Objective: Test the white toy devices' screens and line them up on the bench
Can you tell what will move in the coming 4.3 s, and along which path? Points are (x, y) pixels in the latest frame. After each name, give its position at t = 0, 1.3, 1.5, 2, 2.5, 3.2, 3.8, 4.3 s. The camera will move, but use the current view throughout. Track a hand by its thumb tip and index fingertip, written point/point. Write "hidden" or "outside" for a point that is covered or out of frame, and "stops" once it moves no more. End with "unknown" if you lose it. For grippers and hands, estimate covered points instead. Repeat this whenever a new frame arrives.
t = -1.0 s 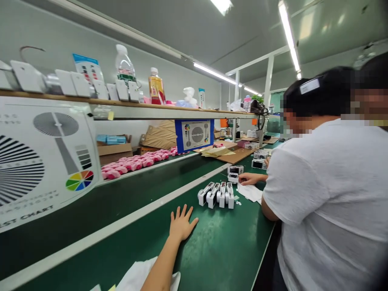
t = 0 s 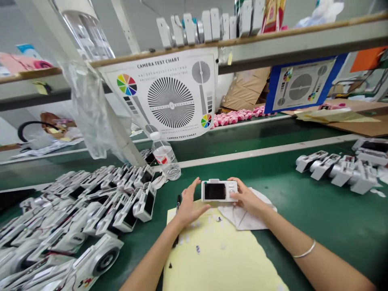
white toy camera: (219, 191) (222, 202) (221, 202) (221, 202) (221, 202) (217, 195) stops
left hand: (207, 202)/(198, 179) (217, 216)/(210, 195) (217, 217)/(210, 195) (216, 216)/(210, 194) (217, 215)/(210, 194) (207, 203)/(204, 186) (209, 206)/(204, 189) (209, 206)/(204, 189)
right hand: (229, 194)/(228, 181) (232, 186)/(228, 190) (232, 186)/(228, 190) (233, 186)/(228, 190) (233, 186)/(228, 190) (228, 197)/(226, 181) stops

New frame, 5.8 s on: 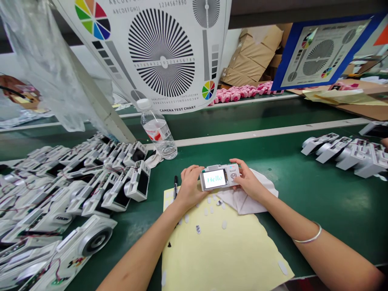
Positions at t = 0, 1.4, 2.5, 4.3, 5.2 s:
white toy camera: (219, 177) (223, 180) (222, 198) (223, 193) (224, 184)
left hand: (210, 187)/(205, 170) (223, 197)/(208, 172) (219, 198)/(207, 177) (219, 196)/(211, 180) (218, 198)/(212, 172)
right hand: (234, 180)/(230, 162) (237, 179)/(227, 164) (238, 197)/(226, 185) (241, 181)/(229, 178) (242, 173)/(234, 168)

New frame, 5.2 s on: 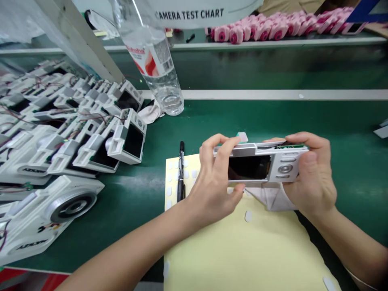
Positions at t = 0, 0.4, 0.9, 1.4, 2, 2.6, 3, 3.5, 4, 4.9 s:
white toy camera: (262, 164) (258, 164) (259, 167) (262, 166) (266, 163) (266, 164) (268, 163) (262, 156) (264, 159) (265, 168)
left hand: (243, 182)/(245, 141) (234, 173)/(241, 138) (239, 180)/(240, 137) (244, 181)/(239, 141) (251, 182)/(235, 137) (252, 181)/(237, 140) (255, 184)/(237, 139) (246, 172)/(229, 132) (254, 181)/(235, 135) (262, 192)/(239, 148)
right hand: (306, 152)/(288, 140) (297, 154)/(274, 142) (311, 141)/(271, 145) (315, 134)/(271, 143) (328, 131)/(276, 141) (330, 137)/(279, 141) (332, 136)/(279, 140) (308, 137)/(280, 129) (304, 135)/(278, 130) (300, 137)/(275, 134)

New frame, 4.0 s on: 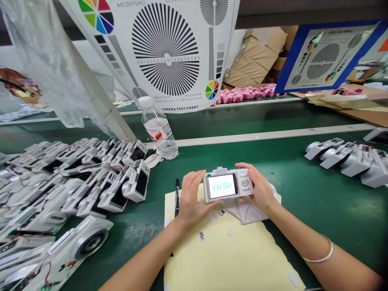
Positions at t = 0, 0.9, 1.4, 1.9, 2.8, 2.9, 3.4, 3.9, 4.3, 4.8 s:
white toy camera: (228, 184) (229, 190) (228, 189) (228, 189) (228, 190) (228, 190) (229, 187) (227, 185) (219, 193) (219, 194)
left hand: (224, 199)/(207, 173) (229, 206)/(209, 180) (227, 205)/(209, 179) (227, 205)/(209, 178) (229, 207)/(209, 180) (228, 206)/(209, 179) (226, 203)/(209, 176) (219, 196)/(207, 171) (216, 198)/(204, 173) (216, 199)/(203, 176)
right hand: (246, 168)/(236, 166) (245, 169)/(234, 168) (245, 168)/(234, 167) (246, 169)/(234, 168) (245, 169)/(233, 169) (246, 168)/(234, 168) (249, 168)/(236, 168) (249, 173)/(238, 170) (239, 189)/(229, 182) (238, 191)/(227, 182)

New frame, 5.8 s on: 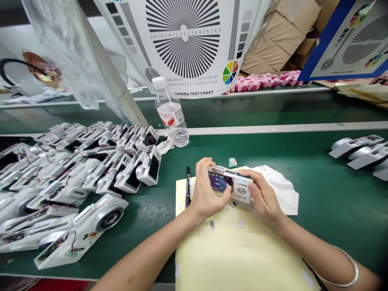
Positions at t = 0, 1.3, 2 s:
white toy camera: (230, 184) (237, 177) (238, 173)
left hand: (228, 186)/(218, 168) (236, 194)/(222, 160) (229, 189)/(221, 164)
right hand: (249, 183)/(239, 174) (257, 166)/(247, 163) (268, 171)/(254, 153)

